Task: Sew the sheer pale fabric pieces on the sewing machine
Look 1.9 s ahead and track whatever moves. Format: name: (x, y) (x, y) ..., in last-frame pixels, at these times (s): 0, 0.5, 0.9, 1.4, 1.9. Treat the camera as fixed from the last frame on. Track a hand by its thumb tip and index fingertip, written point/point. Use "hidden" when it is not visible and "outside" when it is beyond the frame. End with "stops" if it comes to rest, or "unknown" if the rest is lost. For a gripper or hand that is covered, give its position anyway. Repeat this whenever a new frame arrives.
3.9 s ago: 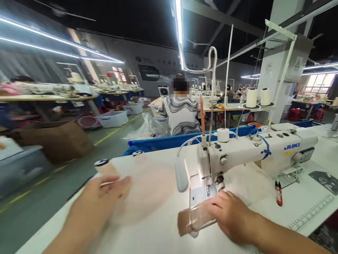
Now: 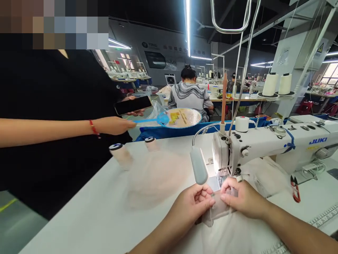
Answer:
left hand: (215, 200)/(211, 198) (218, 199)/(213, 200) (218, 199)/(211, 208) (220, 199)/(213, 201) (218, 199)/(214, 203)

